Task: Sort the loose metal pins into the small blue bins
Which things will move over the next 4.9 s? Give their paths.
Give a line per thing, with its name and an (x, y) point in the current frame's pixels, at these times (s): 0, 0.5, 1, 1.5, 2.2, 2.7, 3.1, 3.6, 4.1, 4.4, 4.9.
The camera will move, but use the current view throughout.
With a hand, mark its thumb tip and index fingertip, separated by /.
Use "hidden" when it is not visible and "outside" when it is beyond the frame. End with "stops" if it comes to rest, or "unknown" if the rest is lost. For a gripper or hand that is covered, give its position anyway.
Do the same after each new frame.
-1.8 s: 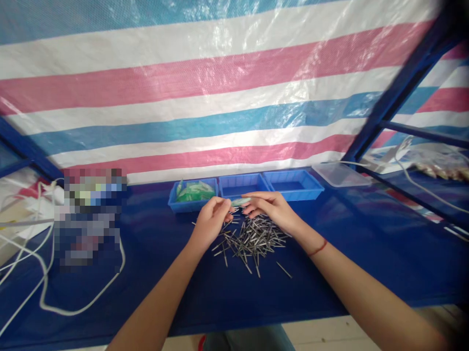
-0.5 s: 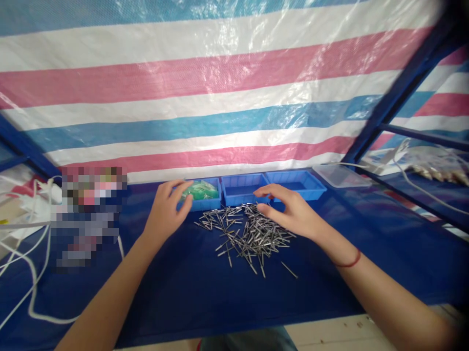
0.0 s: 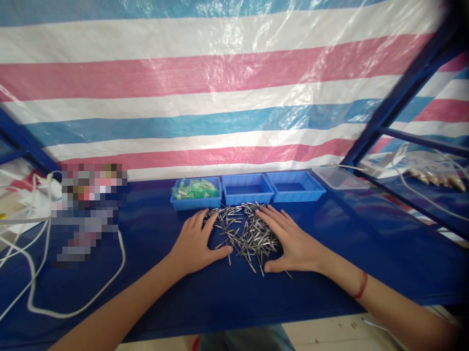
pile of metal pins: (248, 235) (242, 235) (240, 231) (241, 227) stops
metal pin: hidden hidden hidden hidden hidden hidden hidden (243, 222) (244, 221) (242, 219) (255, 191)
left hand: (229, 251)/(218, 214) (251, 260)/(241, 221) (245, 250)/(236, 215) (243, 247)/(241, 220) (242, 229)/(244, 224) (234, 226)/(238, 218) (237, 226)/(238, 214) (242, 231)/(245, 229) (242, 228)/(244, 226) (238, 224)/(238, 224) (204, 243)/(198, 241)
right hand: (266, 271)/(257, 212) (246, 251)/(236, 228) (242, 214)/(234, 209) (248, 224)/(246, 224) (250, 223)/(248, 224) (255, 219)/(249, 214) (250, 231)/(249, 233) (247, 225)/(247, 222) (247, 221)/(246, 221) (247, 221)/(244, 222) (261, 193)/(261, 189)

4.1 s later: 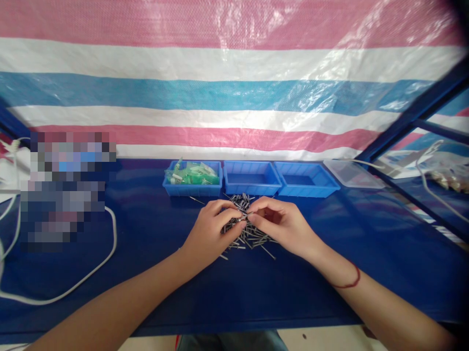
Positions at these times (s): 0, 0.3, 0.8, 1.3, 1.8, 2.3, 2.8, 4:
metal pin: (245, 215) (243, 213) (260, 181) hidden hidden hidden hidden hidden
left hand: (242, 224)/(244, 221) (238, 219)/(238, 218) (197, 236)/(190, 233) (194, 223)/(198, 227) (203, 210)/(202, 211) (217, 215)/(217, 216) (218, 213)/(216, 215) (235, 218)/(237, 214)
right hand: (250, 217)/(249, 217) (249, 217)/(246, 217) (268, 184)/(267, 179) (252, 210)/(249, 213) (244, 222)/(242, 226) (245, 223)/(244, 227) (244, 223)/(242, 226) (245, 222)/(249, 223)

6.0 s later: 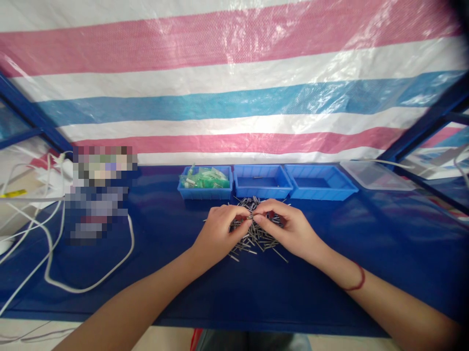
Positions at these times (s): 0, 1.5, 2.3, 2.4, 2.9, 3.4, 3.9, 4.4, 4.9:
metal pin: hidden hidden (249, 215) (250, 215) (250, 213) (258, 194) hidden hidden hidden
left hand: (250, 222)/(250, 218) (258, 236)/(254, 236) (250, 217)/(252, 217) (250, 217)/(253, 216) (249, 217)/(253, 215) (246, 214)/(249, 205) (252, 230)/(259, 226) (249, 217)/(253, 219) (248, 215)/(249, 213)
right hand: (257, 218)/(256, 218) (265, 203)/(261, 207) (251, 226)/(248, 226) (252, 225)/(248, 227) (253, 220)/(251, 220) (266, 194)/(269, 197) (271, 191)/(268, 186) (257, 217)/(252, 214) (253, 221)/(250, 226)

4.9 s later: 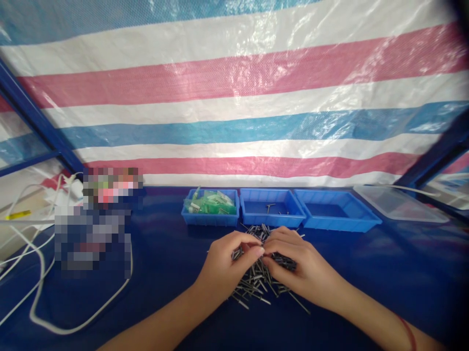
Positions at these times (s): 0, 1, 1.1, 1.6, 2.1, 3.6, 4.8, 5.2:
metal pin: (262, 250) (268, 232) (275, 216) hidden hidden hidden hidden hidden
left hand: (259, 250)/(261, 247) (258, 253)/(262, 244) (261, 259)/(266, 250) (276, 296)/(278, 284) (273, 288)/(273, 283) (265, 266)/(265, 266) (263, 271)/(260, 270) (263, 271)/(261, 267)
right hand: (266, 258)/(263, 263) (280, 237)/(279, 239) (284, 225)/(284, 224) (284, 228)/(279, 222) (277, 239)/(270, 238) (269, 273)/(271, 270) (270, 271)/(272, 274) (269, 269)/(270, 272)

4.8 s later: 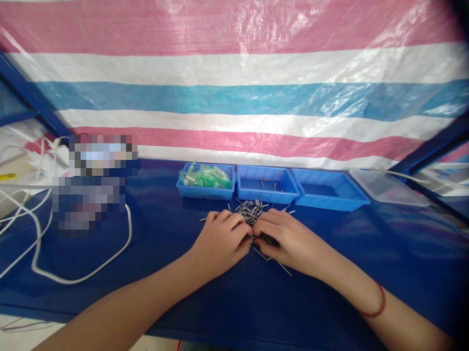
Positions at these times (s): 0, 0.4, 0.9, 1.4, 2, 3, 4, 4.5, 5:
metal pin: hidden hidden (253, 220) (252, 219) (275, 179) hidden hidden hidden hidden
left hand: (251, 239)/(248, 238) (251, 239)/(249, 236) (253, 225)/(249, 227) (249, 222)/(248, 219) (250, 247)/(256, 236) (248, 233)/(247, 235) (249, 224)/(250, 223) (252, 226)/(254, 222) (252, 225)/(254, 222)
right hand: (257, 240)/(258, 242) (256, 237)/(257, 241) (261, 222)/(261, 225) (259, 221)/(254, 222) (281, 187)/(275, 184) (255, 232)/(253, 235) (259, 225)/(255, 222) (254, 229)/(250, 232) (259, 227)/(264, 228)

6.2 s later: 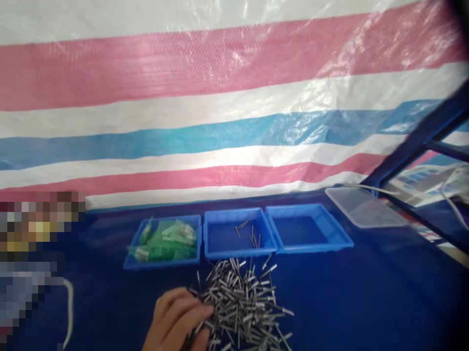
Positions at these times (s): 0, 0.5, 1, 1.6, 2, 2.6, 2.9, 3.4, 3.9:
metal pin: hidden hidden hidden hidden (238, 321) (243, 334) (243, 330) (243, 328) (257, 250)
left hand: (199, 330)/(212, 314) (215, 346)/(231, 333) (233, 345)/(238, 325) (231, 324)/(227, 322) (233, 335)/(236, 328) outside/(242, 341) outside/(243, 342) (236, 344)/(236, 340) (229, 330)/(235, 320)

